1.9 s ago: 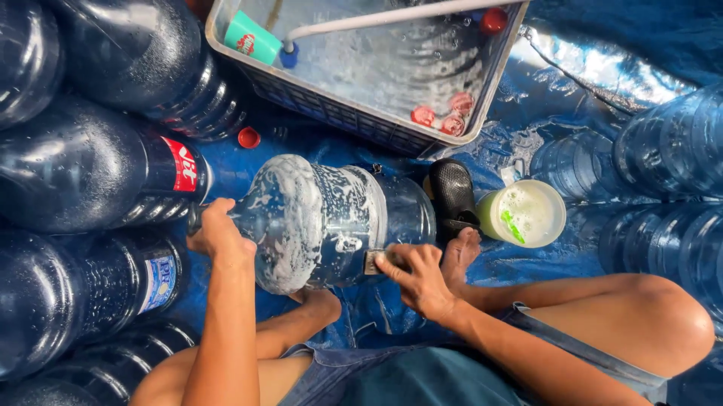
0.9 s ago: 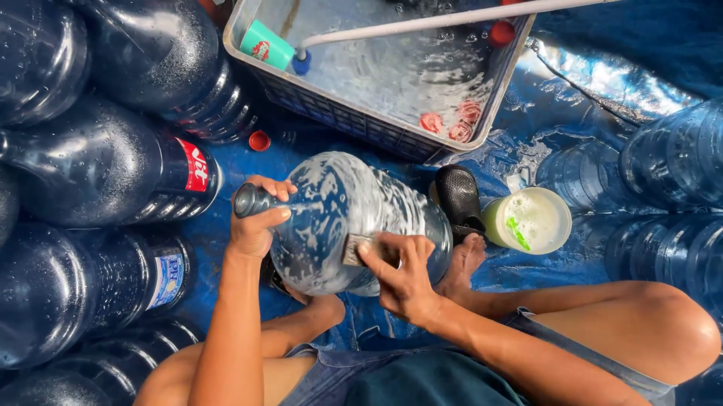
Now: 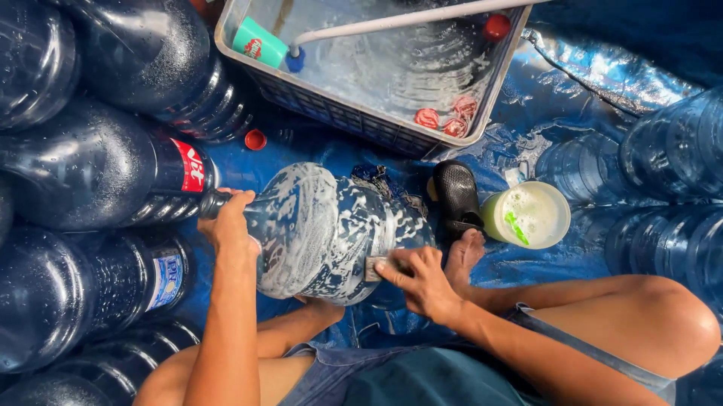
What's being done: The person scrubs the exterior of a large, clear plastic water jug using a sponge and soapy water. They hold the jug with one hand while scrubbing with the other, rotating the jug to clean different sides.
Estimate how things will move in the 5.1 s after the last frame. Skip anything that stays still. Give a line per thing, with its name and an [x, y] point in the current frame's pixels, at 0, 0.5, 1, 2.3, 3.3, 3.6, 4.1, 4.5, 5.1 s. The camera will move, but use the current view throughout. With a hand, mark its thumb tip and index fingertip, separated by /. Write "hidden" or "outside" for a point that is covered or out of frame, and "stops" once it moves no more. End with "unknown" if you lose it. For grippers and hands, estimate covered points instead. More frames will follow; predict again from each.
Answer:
soapy clear plastic water jug: [330, 235] [329, 231] [339, 229] [337, 231] [340, 219] [339, 226] [331, 229] stops
small scrubbing sponge: [376, 268] [374, 223] [381, 189] [382, 200] [380, 224] [389, 196] [374, 251] [366, 243] [384, 197]
left hand: [254, 191]/[227, 193] [270, 200]/[245, 191] [286, 202]/[262, 196] [282, 204]/[255, 190] [286, 177]/[254, 174] [285, 184]/[261, 183] [277, 186]/[256, 185] [278, 184]/[258, 184] [279, 192]/[262, 191]
right hand: [403, 266]/[378, 246] [394, 238]/[371, 212] [376, 209]/[381, 188] [393, 226]/[380, 198] [375, 238]/[381, 207] [392, 227]/[391, 200] [387, 246]/[371, 226] [376, 246]/[373, 219] [379, 215]/[383, 193]

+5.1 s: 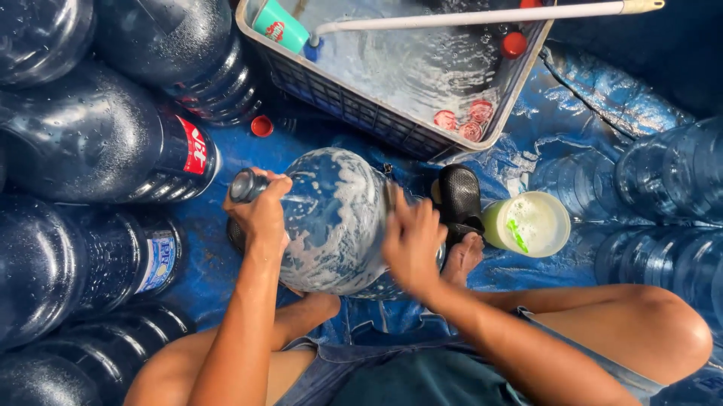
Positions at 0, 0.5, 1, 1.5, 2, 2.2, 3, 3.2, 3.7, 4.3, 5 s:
small scrubbing sponge: [393, 196] [395, 224] [380, 216] [406, 204] [400, 227] [404, 201] [394, 228] [398, 195] [394, 183] [394, 202] [407, 234]
left hand: [290, 180]/[272, 178] [295, 173]/[270, 167] [293, 177]/[265, 170] [297, 190]/[276, 177] [295, 194]/[274, 179] [305, 199]/[282, 180] [296, 176]/[261, 164] [300, 176]/[275, 172] [298, 178]/[275, 173] [293, 182]/[272, 178] [281, 178]/[261, 181]
right hand: [386, 214]/[391, 192] [399, 240]/[397, 210] [391, 236]/[390, 206] [400, 228]/[401, 198] [396, 246]/[409, 216] [395, 214]/[407, 194] [402, 234]/[398, 205] [403, 224]/[401, 193] [403, 203]/[397, 172] [389, 215]/[394, 193] [401, 243]/[414, 217]

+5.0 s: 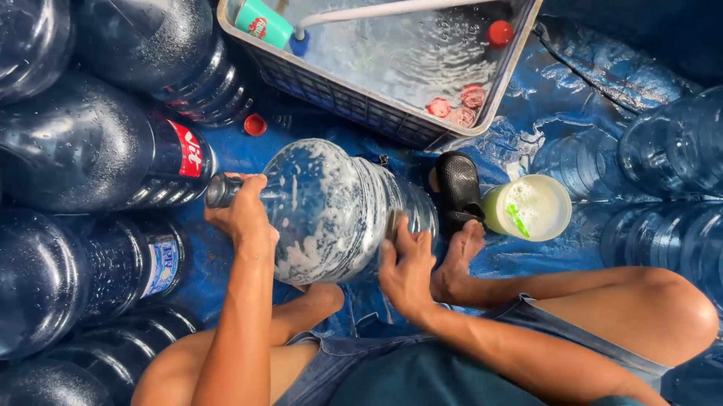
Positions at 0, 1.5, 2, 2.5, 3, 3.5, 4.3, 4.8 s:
small scrubbing sponge: [396, 224] [415, 202] [519, 209] [400, 190] [401, 178] [380, 189] [403, 197] [380, 163]
left hand: [266, 177]/[246, 181] [271, 175]/[250, 171] [268, 162]/[244, 174] [281, 186]/[255, 173] [269, 196]/[246, 180] [274, 194]/[251, 180] [265, 190]/[242, 184] [278, 187]/[258, 179]
right hand: [391, 234]/[402, 207] [426, 221]/[415, 198] [517, 216]/[526, 213] [415, 208]/[407, 179] [404, 199]/[394, 171] [395, 211]/[387, 180] [400, 227]/[397, 196] [386, 178]/[383, 169]

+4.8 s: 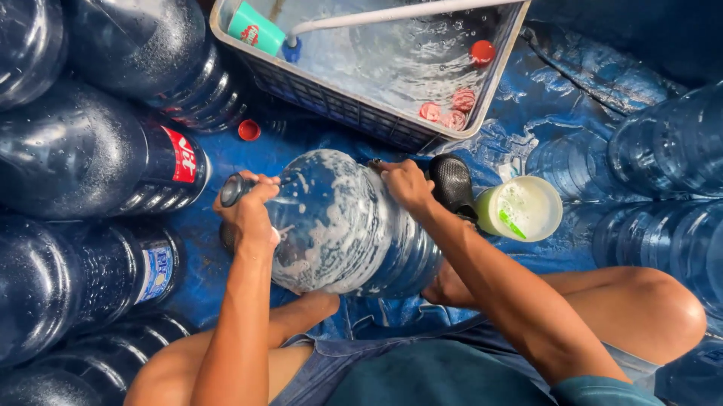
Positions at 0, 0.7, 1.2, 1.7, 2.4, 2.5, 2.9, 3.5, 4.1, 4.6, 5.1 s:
small scrubbing sponge: [377, 167] [390, 184] [381, 207] [379, 210] [368, 192] [387, 224] [382, 164] [399, 164] [395, 205] [394, 182] [380, 164]
left hand: [276, 191]/[257, 183] [262, 187]/[240, 188] [261, 185]/[238, 185] [260, 181]/[224, 193] [261, 179]/[232, 184] [262, 181]/[236, 186] [278, 176]/[260, 177] [286, 186]/[267, 182] [266, 188]/[249, 191] [275, 190]/[259, 187] [280, 188]/[264, 188]
right hand: [384, 182]/[381, 173] [398, 214]/[384, 190] [398, 219]/[386, 195] [397, 224]/[383, 205] [382, 219]/[373, 188] [381, 238]/[381, 207] [391, 171]/[392, 162] [407, 182]/[408, 159] [405, 220]/[400, 188] [404, 212]/[394, 180] [393, 176]/[395, 164]

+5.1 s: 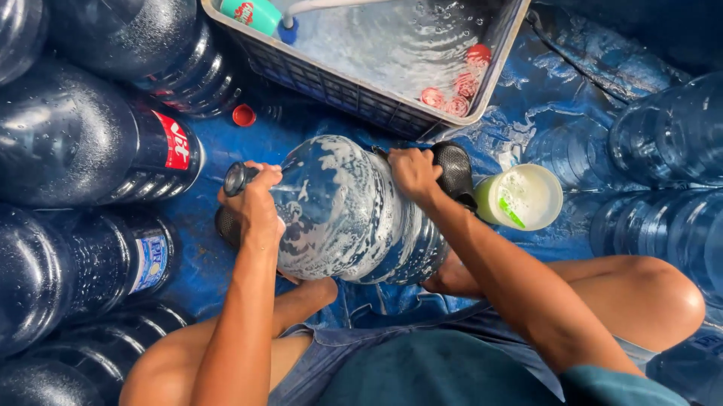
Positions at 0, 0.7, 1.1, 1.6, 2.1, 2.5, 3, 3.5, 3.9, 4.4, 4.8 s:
soapy clear plastic water jug: [345, 211] [342, 207] [343, 210] [347, 213] [346, 211] [345, 211] [345, 215] [344, 219] [348, 224] [342, 234] [351, 220]
small scrubbing sponge: [382, 155] [392, 191] [395, 190] [393, 217] [371, 197] [378, 198] [395, 251] [401, 201] [396, 178] [386, 218] [398, 173]
left hand: [281, 175]/[264, 174] [268, 173]/[249, 175] [272, 175]/[251, 175] [277, 175]/[254, 177] [275, 173]/[244, 178] [266, 175]/[239, 189] [266, 178]/[248, 180] [273, 180]/[255, 180] [281, 180]/[264, 176] [279, 177]/[252, 176] [291, 184]/[270, 169]
right hand: [394, 167]/[396, 155] [398, 222]/[385, 191] [406, 230]/[398, 189] [409, 221]/[396, 199] [381, 229]/[376, 194] [396, 227]/[378, 201] [415, 247]/[393, 225] [410, 218]/[392, 196] [410, 204]/[390, 177] [405, 235]/[385, 201] [401, 175]/[398, 183]

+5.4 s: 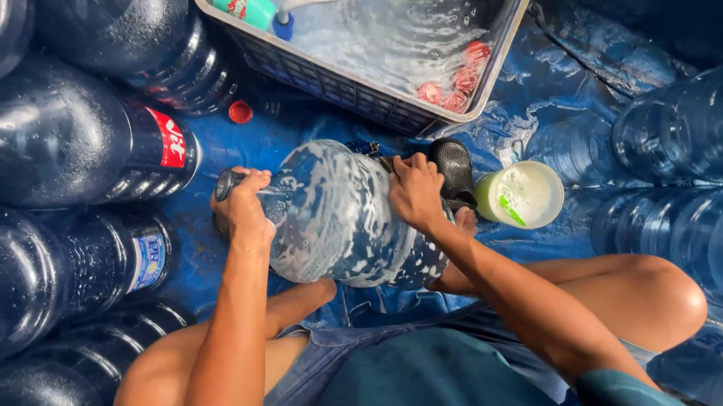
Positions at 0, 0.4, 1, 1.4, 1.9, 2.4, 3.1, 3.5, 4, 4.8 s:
soapy clear plastic water jug: [345, 214] [348, 218] [349, 211] [338, 209] [341, 207] [338, 196] [343, 199] [346, 209] [348, 213] [354, 200]
small scrubbing sponge: [392, 167] [396, 171] [398, 164] [400, 179] [377, 204] [414, 184] [411, 224] [378, 147] [503, 175] [391, 208]
left hand: [265, 177]/[245, 177] [282, 185]/[260, 179] [277, 179]/[260, 179] [263, 178]/[244, 178] [256, 178]/[236, 183] [267, 185]/[239, 176] [278, 189]/[253, 178] [292, 199]/[269, 183] [252, 180]/[234, 191] [272, 178]/[252, 180]
right hand: [390, 183]/[393, 163] [396, 183]/[401, 173] [404, 186]/[403, 164] [418, 222]/[401, 188] [401, 232]/[381, 202] [407, 218]/[411, 181] [406, 240]/[407, 205] [391, 155]/[374, 151] [507, 196]/[498, 178] [399, 220]/[400, 184]

